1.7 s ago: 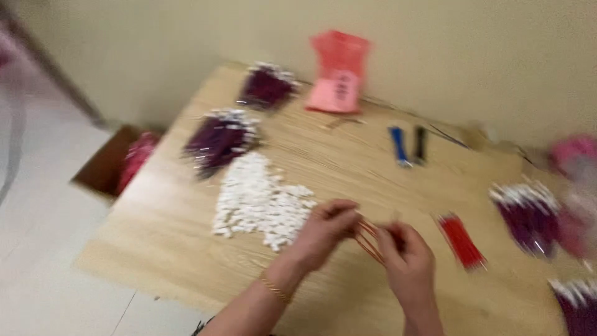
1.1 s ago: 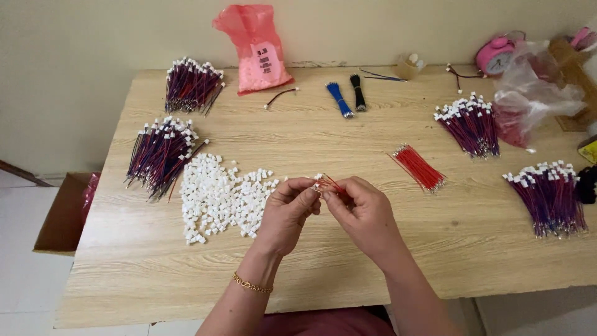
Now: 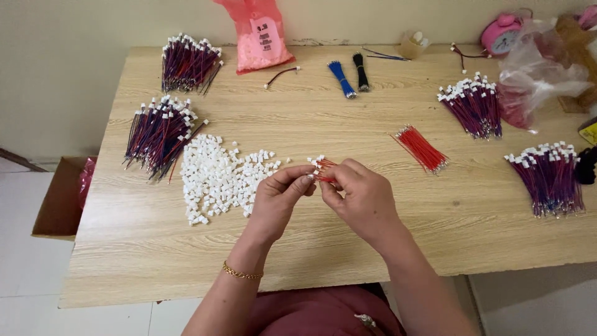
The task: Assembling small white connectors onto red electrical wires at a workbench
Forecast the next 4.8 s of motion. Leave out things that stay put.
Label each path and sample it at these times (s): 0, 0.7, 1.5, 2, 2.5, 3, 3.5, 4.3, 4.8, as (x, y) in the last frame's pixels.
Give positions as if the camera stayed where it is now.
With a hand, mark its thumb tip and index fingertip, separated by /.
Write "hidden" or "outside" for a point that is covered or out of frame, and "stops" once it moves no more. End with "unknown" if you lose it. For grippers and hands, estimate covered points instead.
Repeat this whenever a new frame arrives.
small bunch of red wires: (332, 180) (326, 183) (331, 158) (333, 166) (328, 172) (328, 175) (326, 171) (332, 157) (338, 168)
left hand: (307, 177)/(311, 166) (308, 177)/(310, 171) (304, 155)/(304, 151) (307, 165)/(312, 160) (301, 166)/(309, 162) (310, 169)/(313, 166) (301, 164)/(303, 162) (282, 152)/(282, 150) (325, 164)/(325, 159)
right hand: (322, 179)/(324, 179) (317, 182)/(319, 179) (330, 158)/(326, 161) (324, 175)/(323, 171) (319, 179)/(318, 179) (320, 179)/(323, 180) (320, 177)/(319, 174) (333, 157)/(332, 160) (329, 171)/(327, 171)

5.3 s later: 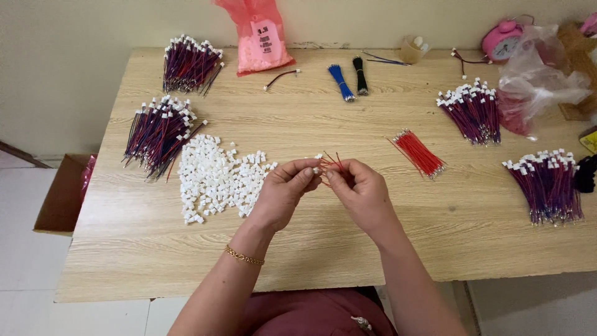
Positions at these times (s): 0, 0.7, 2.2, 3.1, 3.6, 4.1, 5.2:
small bunch of red wires: (338, 167) (333, 169) (331, 170) (328, 170) (330, 169) (324, 168) (330, 173)
right hand: (328, 173)/(327, 171) (328, 173)/(330, 174) (319, 166)/(317, 164) (322, 175)/(322, 173) (326, 173)/(324, 171) (322, 173)/(320, 173) (324, 177)/(326, 178)

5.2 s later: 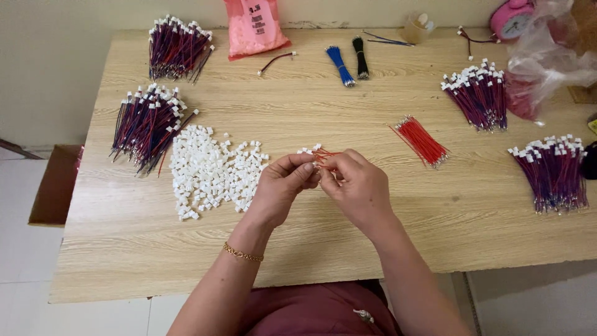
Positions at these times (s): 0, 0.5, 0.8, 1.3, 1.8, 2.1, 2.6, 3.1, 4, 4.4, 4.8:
small bunch of red wires: (329, 166) (330, 167) (335, 164) (343, 160) (325, 167) hidden hidden hidden hidden hidden hidden
left hand: (311, 164)/(313, 158) (315, 167)/(317, 159) (285, 157)/(289, 146) (269, 158)/(266, 155) (308, 165)/(310, 152) (319, 168)/(320, 159) (310, 163)/(315, 155) (311, 164)/(316, 156) (309, 170)/(312, 164) (304, 165)/(307, 160) (288, 163)/(292, 154)
right hand: (323, 170)/(325, 172) (320, 171)/(322, 170) (323, 171)/(322, 168) (337, 165)/(339, 163) (323, 172)/(324, 168) (321, 175)/(321, 172) (329, 169)/(326, 171) (327, 172)/(325, 172) (316, 178)/(317, 177) (311, 170)/(312, 168) (318, 167)/(319, 166)

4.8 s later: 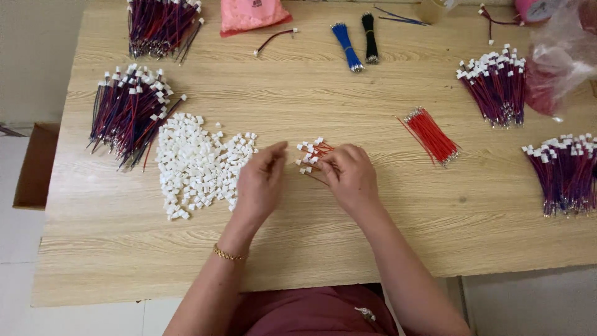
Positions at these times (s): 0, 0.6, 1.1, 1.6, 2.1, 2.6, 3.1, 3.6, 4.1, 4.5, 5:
pile of red wires with white connectors: (321, 156) (321, 125) (331, 130) stops
handful of red wires: hidden hidden hidden hidden (481, 114) (475, 143) (475, 143) (480, 147) (492, 150) (423, 168) (346, 188)
left hand: (288, 162)/(292, 152) (278, 179)/(284, 166) (273, 178)/(283, 165) (273, 181)/(281, 168) (274, 176)/(281, 168) (380, 180)/(395, 144) (438, 185)/(442, 142) (442, 186)/(443, 141) (439, 172)/(447, 136) (383, 186)/(389, 164) (280, 170)/(279, 164)
right hand: (320, 166)/(321, 165) (316, 133)/(319, 122) (409, 128)/(429, 123) (432, 123)/(437, 125) (481, 112)/(478, 110) (485, 134)/(484, 127) (481, 135)/(477, 131) (494, 138)/(490, 132) (497, 146)/(484, 145) (366, 204)/(363, 206) (337, 191)/(336, 191)

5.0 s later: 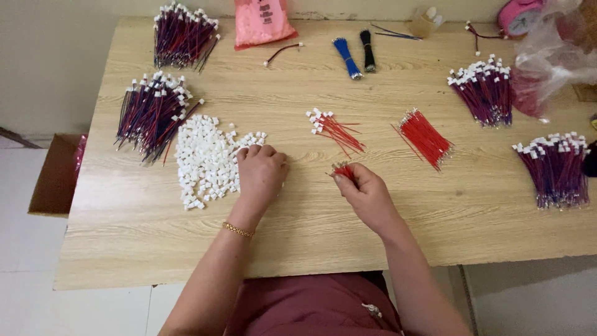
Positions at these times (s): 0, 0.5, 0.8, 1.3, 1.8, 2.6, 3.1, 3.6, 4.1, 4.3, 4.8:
handful of red wires: (345, 174) (348, 169) (347, 170) (341, 172) (340, 172) (374, 149) (345, 162) (346, 162) (345, 165) stops
small white connector: hidden hidden (317, 166) (316, 165) (319, 169) (303, 157) stops
left hand: (285, 166)/(284, 160) (305, 158)/(307, 156) (312, 162)/(320, 155) (307, 161)/(315, 159) (313, 166)/(317, 161) (284, 154)/(282, 144) (277, 153)/(271, 147) (288, 148)/(285, 143) (311, 158)/(316, 147) stops
right hand: (337, 177)/(336, 177) (338, 170)/(337, 175) (333, 172)/(334, 175) (328, 170)/(333, 171) (327, 171)/(335, 171) (366, 143)/(362, 145) (335, 160)/(335, 157) (333, 163)/(332, 160) (331, 167)/(332, 164) (331, 167)/(331, 165) (331, 167)/(336, 166)

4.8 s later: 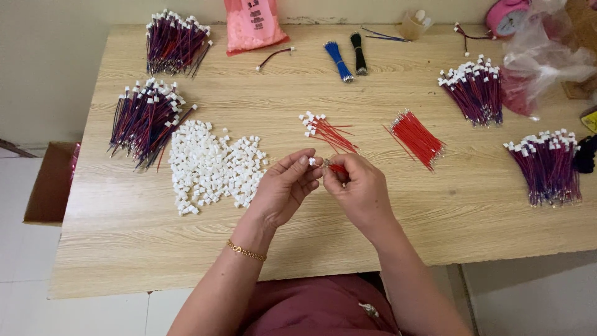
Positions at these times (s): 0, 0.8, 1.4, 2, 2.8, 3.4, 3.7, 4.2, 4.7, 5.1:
handful of red wires: (339, 171) (335, 170) (342, 160) (354, 159) (347, 168) (342, 171) (342, 171) (335, 171) (356, 156) (348, 163)
left hand: (304, 159)/(312, 151) (310, 164)/(314, 154) (315, 159)/(317, 152) (275, 173)/(270, 157) (273, 158)/(271, 158) (310, 155)/(318, 156) (312, 155)/(319, 155) (317, 159)/(320, 156) (311, 154)/(312, 152) (269, 158)/(268, 157)
right hand: (325, 169)/(329, 167) (327, 169)/(331, 165) (333, 164)/(335, 159) (351, 156)/(349, 154) (335, 166)/(336, 164) (327, 170)/(329, 167) (328, 170)/(333, 167) (324, 171)/(330, 169) (345, 158)/(343, 155) (340, 162)/(339, 152)

